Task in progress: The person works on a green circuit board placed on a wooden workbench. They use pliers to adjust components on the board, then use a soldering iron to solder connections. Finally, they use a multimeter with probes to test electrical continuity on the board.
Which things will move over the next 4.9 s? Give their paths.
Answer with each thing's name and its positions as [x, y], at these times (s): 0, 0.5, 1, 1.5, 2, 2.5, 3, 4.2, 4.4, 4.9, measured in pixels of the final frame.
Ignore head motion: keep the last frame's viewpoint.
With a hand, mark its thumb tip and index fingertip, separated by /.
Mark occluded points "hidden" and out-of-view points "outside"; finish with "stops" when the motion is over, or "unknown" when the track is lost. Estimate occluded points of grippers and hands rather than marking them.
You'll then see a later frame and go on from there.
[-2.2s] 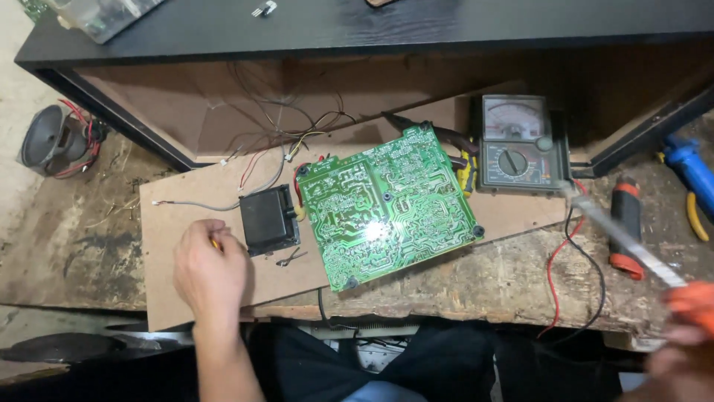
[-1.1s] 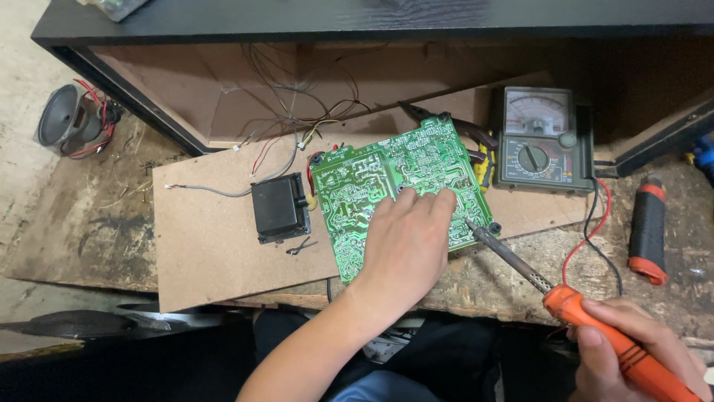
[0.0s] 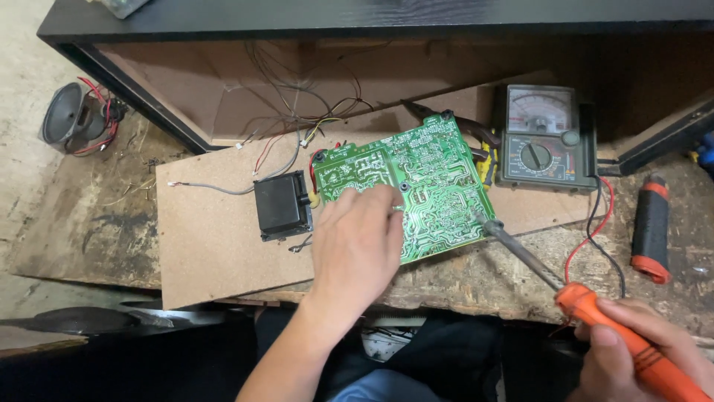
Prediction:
orange-handled soldering iron: [589, 309] outside outside outside stops
yellow and red solder spool: hidden [217, 188] [214, 193] [208, 201] [211, 207] stops
yellow-handled cutting pliers: hidden outside outside outside outside outside [707, 270] [494, 220] [536, 228] [524, 265]
left hand: [393, 208]/[394, 210] [223, 185]/[213, 175] [226, 190]/[219, 179] [223, 179]/[172, 171] [372, 284]/[324, 217] [343, 286]/[310, 220] [364, 301]/[354, 224] [370, 285]/[352, 226] stops
right hand: [607, 318]/[613, 300] outside outside [523, 223]/[548, 158] [678, 178]/[678, 163] unknown

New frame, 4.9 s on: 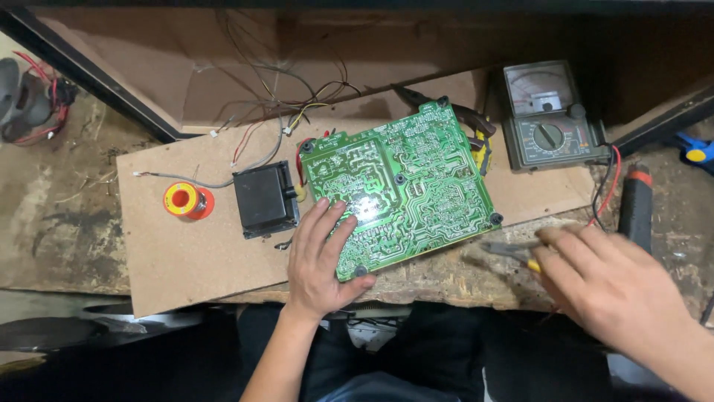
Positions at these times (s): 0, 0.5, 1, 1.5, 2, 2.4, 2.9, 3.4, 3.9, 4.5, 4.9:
yellow-handled cutting pliers: [524, 255] [504, 221] [503, 220] [527, 250] [500, 218] [501, 214] [564, 233] [580, 250] stops
orange and black utility knife: [636, 207] [636, 207] [636, 207] [636, 207] [636, 207] [636, 207] [636, 207] outside [516, 215] [543, 201] [536, 203]
right hand: [541, 272]/[544, 256] [545, 232]/[536, 219] [549, 230]/[541, 236] [540, 269]/[547, 256] [520, 233]/[545, 235] [511, 228]/[541, 229] [569, 246]/[586, 250] outside/[684, 225] [531, 222]/[518, 197] [541, 208]/[504, 192] [543, 212]/[501, 193]

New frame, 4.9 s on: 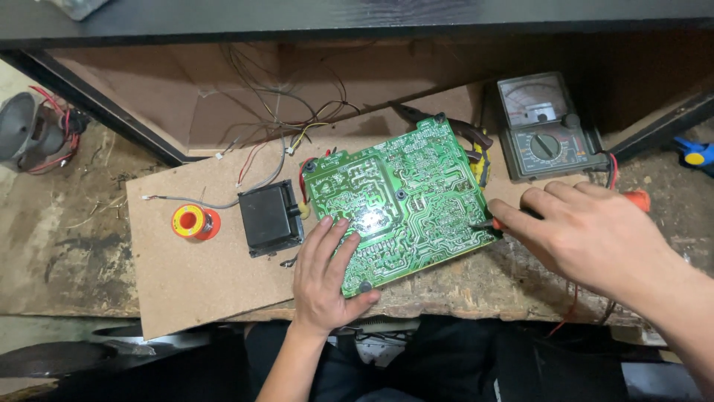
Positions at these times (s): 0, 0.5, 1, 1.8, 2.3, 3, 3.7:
orange and black utility knife: [535, 214] [538, 216] [539, 217] [535, 213] [539, 199] [650, 237] [652, 233]
right hand: [543, 223]/[501, 206] [541, 225]/[502, 205] [539, 224]/[501, 205] [532, 223]/[498, 203] [538, 215]/[525, 193] [663, 199]/[687, 185] [709, 217]/[706, 208]

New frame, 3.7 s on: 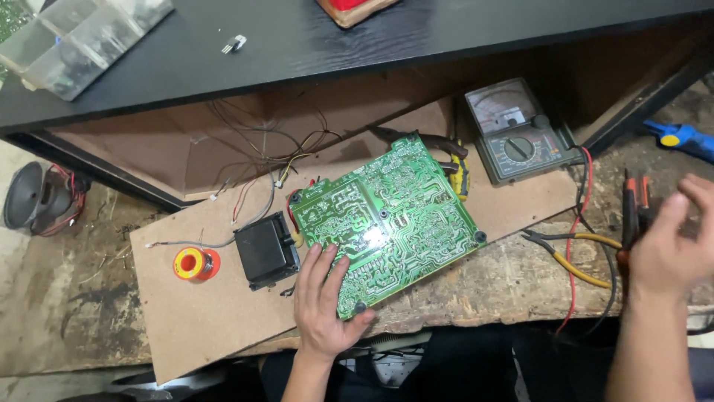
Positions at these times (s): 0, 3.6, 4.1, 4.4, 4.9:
red multimeter probe: hidden outside [383, 382] outside [434, 309]
black multimeter probe: hidden [713, 328] [475, 327] [451, 338] [500, 267]
left hand: [372, 318]/[344, 261] outside outside outside/[462, 393] [448, 347]/[436, 285]
right hand: [682, 200]/[677, 191] outside [462, 339]/[422, 310] [434, 359]/[412, 336] [464, 272]/[446, 275]

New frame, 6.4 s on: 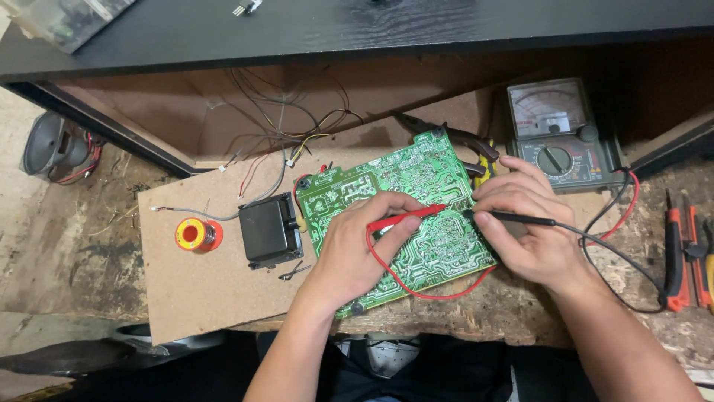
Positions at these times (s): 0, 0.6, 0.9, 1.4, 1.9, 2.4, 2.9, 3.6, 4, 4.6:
red multimeter probe: [407, 217] [408, 218] [411, 221] [412, 221] [415, 222] [418, 224] [421, 226] [424, 228] [422, 232] [422, 226]
black multimeter probe: [514, 218] [516, 212] [520, 209] [528, 200] [531, 198] [533, 197] [534, 195] [532, 195] [533, 194] [531, 201]
left hand: [419, 221]/[420, 210] [421, 223]/[422, 211] [423, 227]/[423, 212] [425, 228]/[425, 213] [428, 227]/[429, 213] [431, 232]/[435, 214] [432, 233]/[438, 215] stops
right hand: [472, 208]/[473, 209] [478, 201]/[478, 207] [479, 199]/[479, 204] [487, 192]/[485, 200] [491, 191]/[488, 197] [494, 192]/[489, 200] [492, 194]/[488, 198] [496, 192]/[490, 198] [499, 193]/[493, 199] [489, 196]/[487, 205]

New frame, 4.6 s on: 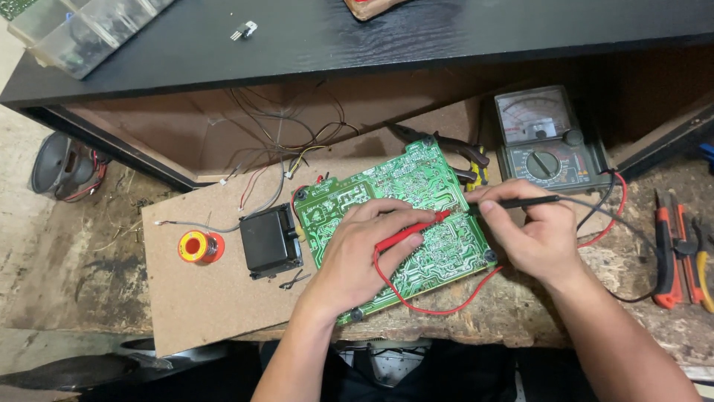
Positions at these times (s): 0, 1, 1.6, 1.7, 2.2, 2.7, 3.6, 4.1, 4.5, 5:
black multimeter probe: [517, 203] [505, 209] [506, 215] [505, 215] [504, 213] [509, 204] [514, 200] [510, 201] [515, 203] [516, 201]

